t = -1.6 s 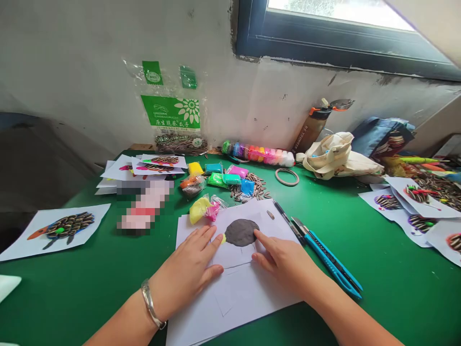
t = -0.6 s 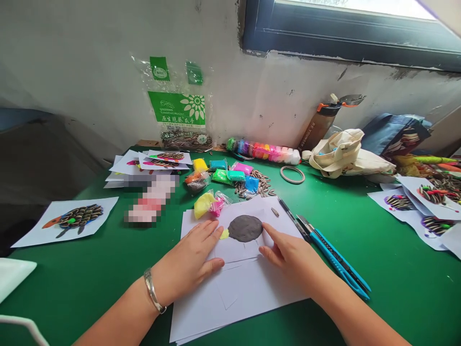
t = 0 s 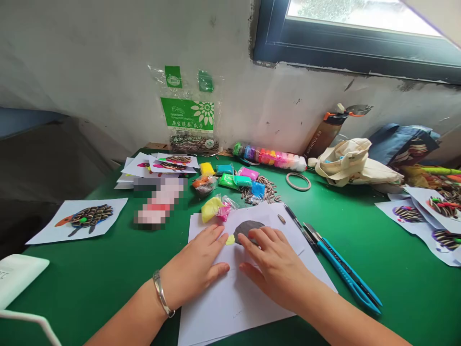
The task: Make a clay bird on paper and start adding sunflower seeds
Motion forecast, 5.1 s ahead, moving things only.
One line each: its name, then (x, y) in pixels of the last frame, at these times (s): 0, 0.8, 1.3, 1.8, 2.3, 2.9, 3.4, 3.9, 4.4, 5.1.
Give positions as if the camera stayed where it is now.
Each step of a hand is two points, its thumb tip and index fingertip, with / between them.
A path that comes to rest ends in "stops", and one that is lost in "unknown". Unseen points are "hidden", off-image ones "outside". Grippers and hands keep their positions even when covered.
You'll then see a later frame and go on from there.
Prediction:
striped sunflower seed: (282, 218) (282, 218) (282, 218) (282, 218) (282, 218) (282, 218) (282, 218) (282, 218) (282, 218) (285, 209)
small paper with black and yellow clay bird: (250, 234) (250, 234) (250, 234) (250, 234) (250, 234) (250, 234) (250, 234) (250, 234) (250, 234) (253, 243)
left hand: (224, 265)/(230, 236) (224, 265)/(230, 237) (224, 266)/(229, 235) (224, 265)/(230, 236) (222, 268)/(228, 237) (223, 265)/(231, 238) (223, 266)/(231, 238) (225, 263)/(231, 237) (232, 265)/(238, 240) (228, 262)/(233, 233)
right hand: (246, 261)/(238, 240) (232, 263)/(226, 240) (232, 267)/(225, 242) (230, 272)/(223, 244) (233, 273)/(225, 246) (240, 266)/(231, 241) (236, 259)/(231, 237) (240, 270)/(235, 251) (240, 276)/(236, 261) (279, 217)/(276, 218)

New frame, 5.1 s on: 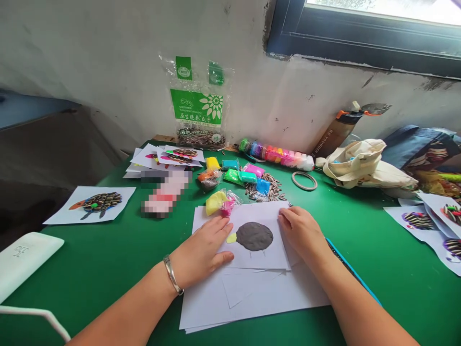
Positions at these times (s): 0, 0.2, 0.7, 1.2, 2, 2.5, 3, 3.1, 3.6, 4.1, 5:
striped sunflower seed: (289, 207) (290, 205) (287, 205) hidden hidden hidden hidden hidden hidden (274, 230) (274, 230)
left hand: (229, 254)/(235, 227) (227, 253)/(233, 227) (224, 253)/(230, 234) (223, 254)/(227, 247) (223, 254)/(228, 244) (223, 254)/(228, 245) (224, 255)/(228, 247) (224, 255)/(227, 248) (225, 257)/(229, 246) (224, 259)/(233, 242) (226, 256)/(235, 236)
right hand: (282, 214)/(279, 215) (282, 215)/(278, 219) (285, 215)/(279, 213) (236, 240)/(230, 247) (237, 239)/(233, 248) (237, 240)/(231, 247) (236, 240)/(232, 249) (237, 240)/(232, 249) (255, 229)/(245, 233) (281, 231)/(274, 231) (280, 230)/(274, 230)

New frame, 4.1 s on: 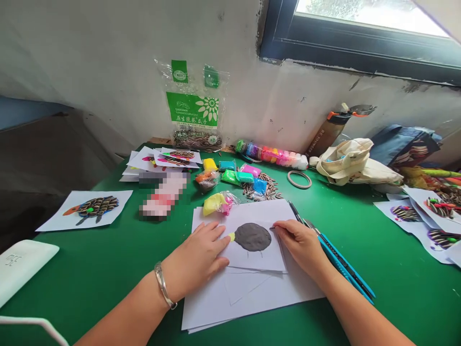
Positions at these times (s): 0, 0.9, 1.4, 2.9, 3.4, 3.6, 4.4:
striped sunflower seed: (272, 228) (272, 227) (273, 223) (266, 218) (266, 219) (267, 218) hidden
small clear bag of magenta clay: (227, 204) (227, 204) (227, 204) (228, 204) (231, 202) (231, 202) (235, 213)
left hand: (224, 258)/(233, 241) (227, 255)/(234, 235) (229, 253)/(236, 232) (232, 212)/(232, 200) (228, 207)/(233, 202) (228, 205)/(234, 200) (237, 213)/(238, 215)
right hand: (279, 228)/(272, 229) (278, 227)/(272, 228) (280, 224)/(273, 223) (273, 218)/(266, 219) (273, 219)/(266, 218) (275, 215)/(268, 212) (247, 212)/(247, 217)

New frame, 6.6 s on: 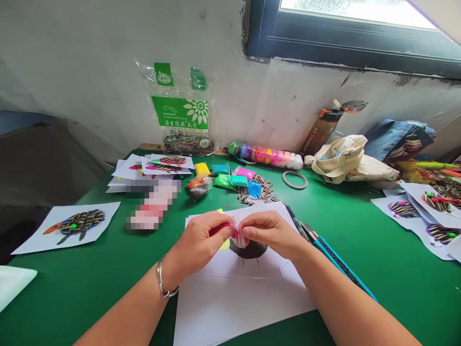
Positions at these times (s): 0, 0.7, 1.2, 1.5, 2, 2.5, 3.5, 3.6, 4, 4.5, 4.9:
small clear bag of magenta clay: (233, 233) (230, 229) (224, 228) (220, 241) (218, 243) (217, 244) (219, 241) (219, 241) (219, 240) (219, 240) (216, 230)
left hand: (232, 227)/(238, 232) (236, 227)/(234, 237) (237, 232)/(234, 242) (237, 227)/(228, 243) (236, 225)/(226, 242) (233, 222)/(227, 239) (235, 219)/(227, 236) (236, 219)/(227, 237) (236, 220)/(227, 236) (236, 222)/(229, 235) (230, 213)/(225, 227)
right hand: (242, 232)/(238, 238) (240, 229)/(239, 227) (240, 229)/(240, 231) (237, 232)/(231, 230) (239, 233)/(231, 236) (236, 235)/(228, 233) (238, 225)/(236, 235) (238, 224)/(239, 236) (236, 227)/(235, 234) (237, 225)/(237, 228) (240, 222)/(239, 224)

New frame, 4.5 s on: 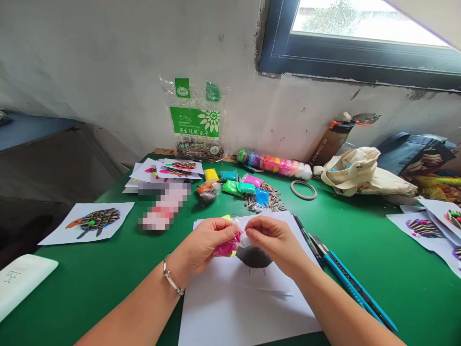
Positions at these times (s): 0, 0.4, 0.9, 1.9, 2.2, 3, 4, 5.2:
small clear bag of magenta clay: (228, 244) (225, 235) (220, 224) (213, 216) stops
left hand: (247, 228)/(238, 240) (240, 219)/(234, 232) (230, 221)/(234, 204) (247, 244)/(262, 249) (254, 241)/(266, 246) (252, 230)/(256, 253) (243, 221)/(260, 247) (246, 227)/(263, 246)
right hand: (246, 231)/(246, 234) (249, 228)/(248, 230) (247, 229)/(244, 231) (246, 236)/(254, 252) (246, 236)/(253, 251) (245, 234)/(241, 238) (242, 235)/(239, 247) (238, 243)/(234, 247)

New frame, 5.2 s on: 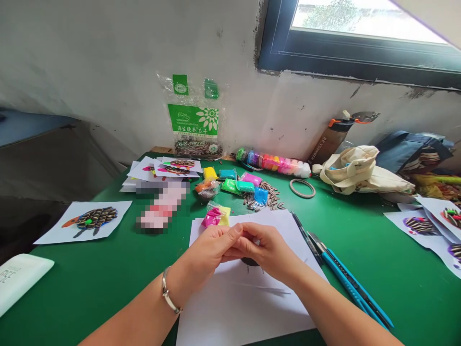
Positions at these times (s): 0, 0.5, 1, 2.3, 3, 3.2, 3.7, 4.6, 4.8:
tiny magenta clay piece: hidden hidden (239, 231) hidden (229, 252) (230, 251) stops
left hand: (244, 226)/(261, 244) (244, 225)/(262, 247) (238, 217)/(249, 226) (233, 215)/(236, 227) (235, 219)/(227, 240) (235, 221)/(227, 240) (236, 222)/(229, 240) (234, 227)/(234, 238) (234, 228)/(236, 237)
right hand: (236, 241)/(232, 245) (237, 238)/(234, 244) (244, 236)/(241, 238) (231, 247)/(227, 253) (243, 256)/(230, 257) (243, 259)/(231, 254) (244, 256)/(232, 251) (276, 233)/(267, 227) (278, 236)/(265, 226)

